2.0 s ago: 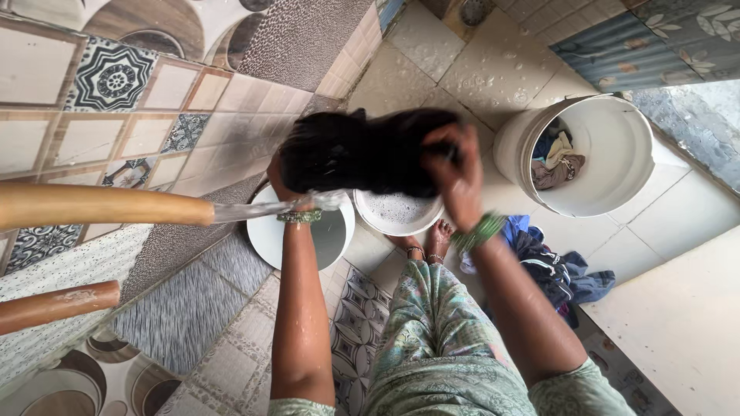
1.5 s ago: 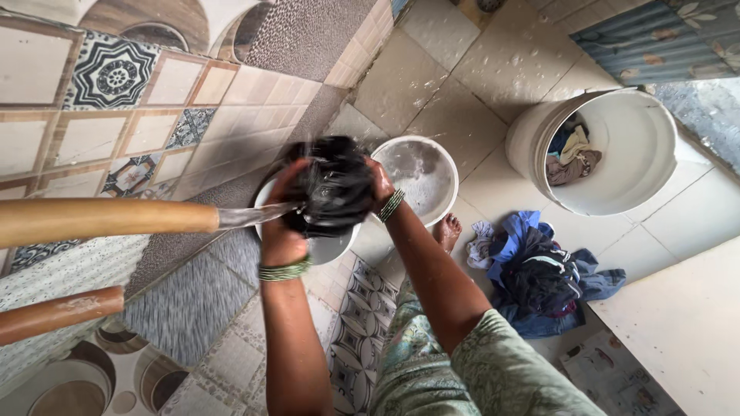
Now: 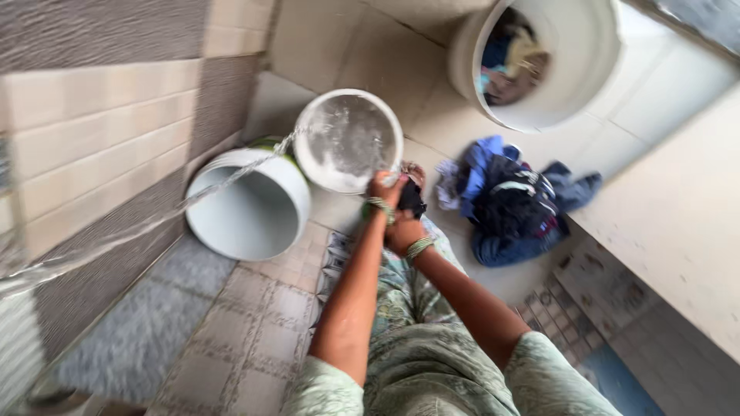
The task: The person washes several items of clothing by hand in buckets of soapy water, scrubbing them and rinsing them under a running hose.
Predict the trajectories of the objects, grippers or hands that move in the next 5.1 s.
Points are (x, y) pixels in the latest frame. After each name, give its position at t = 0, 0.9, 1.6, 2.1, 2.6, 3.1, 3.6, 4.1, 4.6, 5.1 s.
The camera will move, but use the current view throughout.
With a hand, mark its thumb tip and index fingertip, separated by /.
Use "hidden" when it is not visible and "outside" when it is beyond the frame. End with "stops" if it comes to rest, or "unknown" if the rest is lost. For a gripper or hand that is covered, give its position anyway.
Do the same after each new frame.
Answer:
black garment: (409, 200) (536, 212) (531, 196) stops
turquoise cloth: (486, 83) (486, 83) (486, 83) (488, 62) (493, 91) (371, 136) (362, 142) (320, 169) (340, 161) (344, 175)
pink cloth: hidden hidden hidden (478, 46) outside (500, 17) (522, 10) (358, 141) (348, 123) (336, 139)
small black cloth: hidden hidden hidden (491, 60) (506, 90) (428, 49) (428, 49) (428, 49) (410, 70) (359, 98)
left hand: (405, 176)/(393, 175) (390, 174)/(383, 175) (357, 171)/(352, 172) (362, 174)/(359, 176) (432, 110)/(438, 104) (355, 120)/(373, 120) (338, 138)/(345, 137) (293, 173)/(299, 169) (373, 136)/(348, 120) (344, 157)/(325, 151)
right hand: (380, 240)/(389, 228) (492, 216)/(505, 208) (475, 87)/(460, 85) (498, 77)/(491, 55) (504, 102)/(505, 75) (478, 57)/(477, 49) (538, 22)/(535, 23) (381, 162)/(378, 158) (425, 101)/(418, 89) (383, 133)/(380, 128)

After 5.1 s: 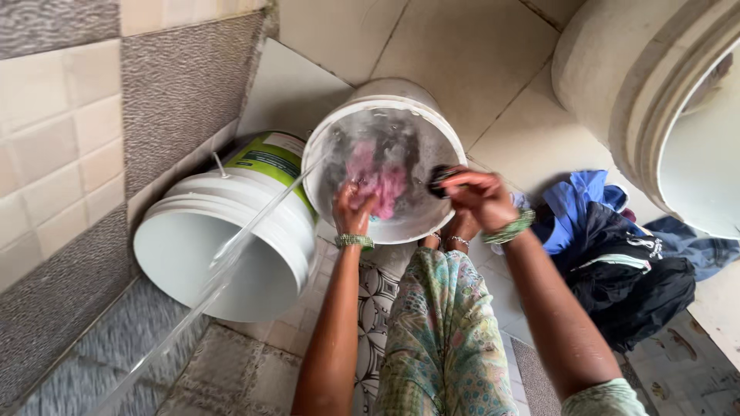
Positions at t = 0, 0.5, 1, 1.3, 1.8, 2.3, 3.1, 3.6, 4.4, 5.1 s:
turquoise cloth: (379, 213) (371, 190) (363, 163) (380, 124) (369, 156) (356, 197) (55, 260) (58, 294) outside (175, 279)
pink cloth: (377, 179) (358, 154) (383, 164) (383, 166) (384, 169) (404, 193) (27, 309) outside outside outside
small black cloth: (441, 181) (424, 169) (410, 158) (412, 168) (416, 188) (421, 213) hidden hidden hidden hidden
left hand: (383, 192)/(358, 178) (389, 174)/(371, 156) (381, 193)/(363, 175) (383, 172)/(366, 153) (388, 171)/(367, 144) (344, 198)/(346, 186) (78, 322)/(63, 282) (88, 255)/(134, 235) outside (44, 321)/(51, 282)
right hand: (451, 188)/(448, 180) (382, 159)/(380, 145) (405, 184)/(409, 170) (407, 169)/(411, 156) (397, 162)/(402, 137) (404, 229)/(419, 198) (87, 320)/(117, 259) (24, 381)/(21, 293) (90, 322)/(59, 292) outside/(11, 400)

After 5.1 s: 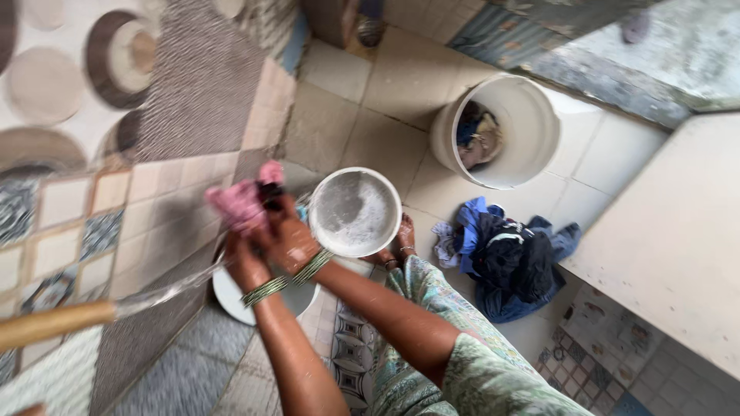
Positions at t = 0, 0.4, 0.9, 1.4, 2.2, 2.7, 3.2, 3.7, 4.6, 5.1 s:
turquoise cloth: (301, 213) (299, 224) (296, 239) (289, 240) (309, 255) (302, 186) (273, 213) (272, 228) (270, 260) (250, 241)
pink cloth: (240, 203) (302, 189) (287, 195) (267, 203) (291, 195) (300, 211) (305, 201) (323, 205) (244, 224) (285, 214)
small black cloth: (271, 194) (323, 183) (327, 183) (296, 191) (274, 191) (267, 202) (260, 215) (389, 158) (266, 190) (336, 168)
left hand: (250, 229)/(248, 221) (287, 209)/(288, 203) (277, 220)/(269, 214) (280, 242)/(274, 238) (287, 219)/(296, 214) (292, 209)/(304, 216) (321, 214)/(314, 216) (314, 233)/(290, 220) (250, 244)/(240, 233) (274, 232)/(264, 228)
right hand: (250, 236)/(266, 223) (312, 234)/(302, 211) (304, 219)/(305, 214) (289, 208)/(285, 210) (278, 223)/(270, 213) (268, 240)/(268, 224) (275, 247)/(261, 225) (379, 189)/(379, 174) (280, 221)/(263, 216) (321, 237)/(326, 175)

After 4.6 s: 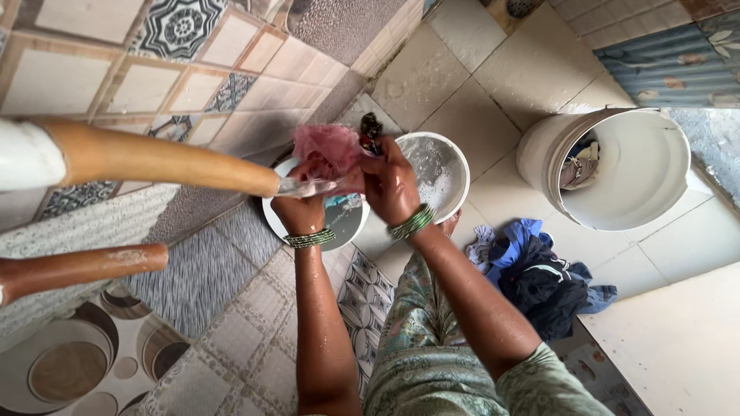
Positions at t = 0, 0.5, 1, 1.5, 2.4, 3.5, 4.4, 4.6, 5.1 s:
turquoise cloth: (338, 202) (319, 172) (339, 170) (361, 166) (381, 168) (334, 163) (346, 180) (369, 212) (479, 279)
pink cloth: (330, 156) (367, 160) (392, 141) (398, 140) (390, 138) (368, 143) (346, 220) (365, 189) (432, 284)
small black cloth: (370, 131) (447, 135) (405, 146) (400, 152) (414, 143) (353, 154) hidden hidden hidden
left hand: (324, 178)/(319, 162) (346, 173)/(337, 164) (383, 159)/(389, 137) (354, 170)/(348, 156) (358, 161)/(358, 164) (387, 174)/(365, 153) (342, 176)/(344, 151) (378, 195)/(384, 181) (465, 271)/(452, 273)
right hand: (370, 169)/(357, 157) (397, 199)/(431, 138) (390, 185)/(392, 154) (371, 176)/(390, 167) (401, 168)/(407, 165) (355, 175)/(359, 165) (357, 177)/(358, 171) (365, 228)/(371, 209) (395, 310)/(400, 299)

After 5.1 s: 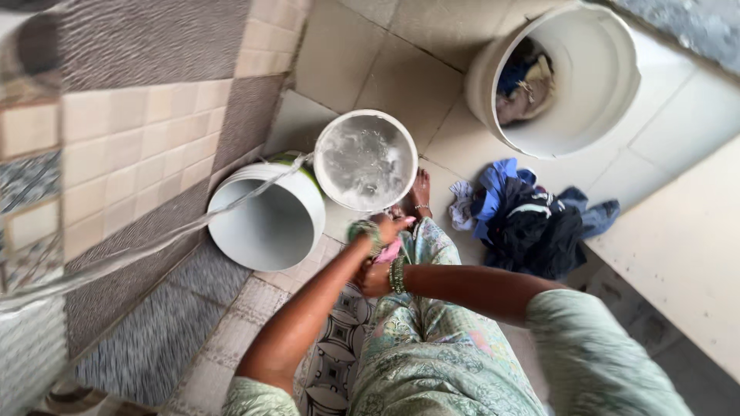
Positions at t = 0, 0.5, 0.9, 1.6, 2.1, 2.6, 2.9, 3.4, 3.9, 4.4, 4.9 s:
turquoise cloth: (422, 227) (532, 234) (556, 241) (537, 238) (523, 236) stops
pink cloth: (390, 248) (505, 230) (535, 235) (522, 229) (512, 225) stops
navy and dark patterned clothes: (513, 72) (513, 72) (513, 72) (513, 72) (491, 84) (518, 87) (509, 91) (533, 59) (342, 221) (319, 177) (350, 176)
cream cloth: (538, 76) (538, 76) (538, 76) (538, 76) (538, 76) (556, 91) (517, 119) (514, 87) (419, 156) (431, 135) (480, 168)
left hand: (414, 222)/(406, 229) (421, 190)/(412, 196) (386, 204)/(378, 210) (361, 199)/(353, 204) (350, 203)/(343, 208) (352, 203)/(345, 206) (350, 201)/(344, 204) (348, 206)/(344, 211) (295, 205)/(327, 185) (306, 209)/(309, 196) (343, 190)/(337, 185)
right hand: (357, 292)/(361, 277) (531, 229)/(528, 237) (547, 238)/(566, 251) (467, 89)/(470, 73) (504, 85)/(507, 68) (517, 92)/(543, 72) (510, 110)/(529, 83) (530, 91)/(550, 80) (368, 264)/(348, 234) (352, 201)/(345, 162) (485, 199)/(501, 178)

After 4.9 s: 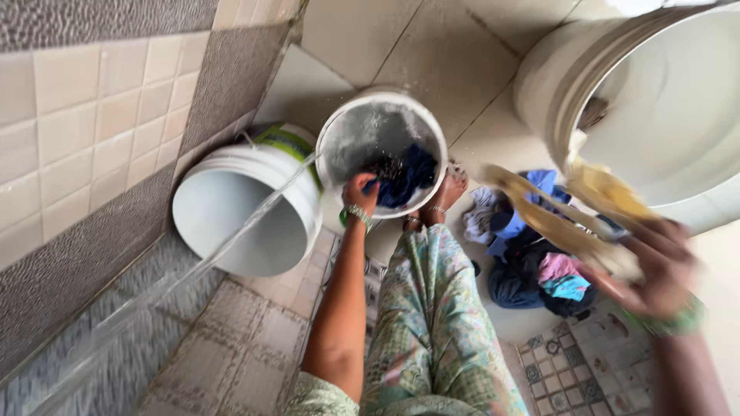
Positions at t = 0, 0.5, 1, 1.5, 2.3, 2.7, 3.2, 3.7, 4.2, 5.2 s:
navy and dark patterned clothes: (399, 176) (393, 157) (368, 153) (376, 183) (383, 150) (398, 145) (386, 145) (387, 126) (359, 157) (162, 209)
cream cloth: (584, 214) (626, 76) stops
left hand: (379, 182)/(373, 174) (386, 177)/(364, 174) (364, 161)/(360, 161) (355, 186)/(339, 174) (377, 132)/(367, 124) (378, 158)/(365, 152) (369, 163)/(353, 149) (375, 139)/(371, 123) (304, 157)/(300, 132) (215, 219)/(214, 215)
right hand: (587, 261)/(616, 238) (527, 198)/(547, 164) (411, 146)/(411, 128) (376, 221)/(361, 211) (403, 113)/(400, 94) (395, 169)/(385, 151) (395, 175)/(386, 163) (392, 153)/(390, 131) (370, 225)/(390, 177) (208, 208)/(161, 179)

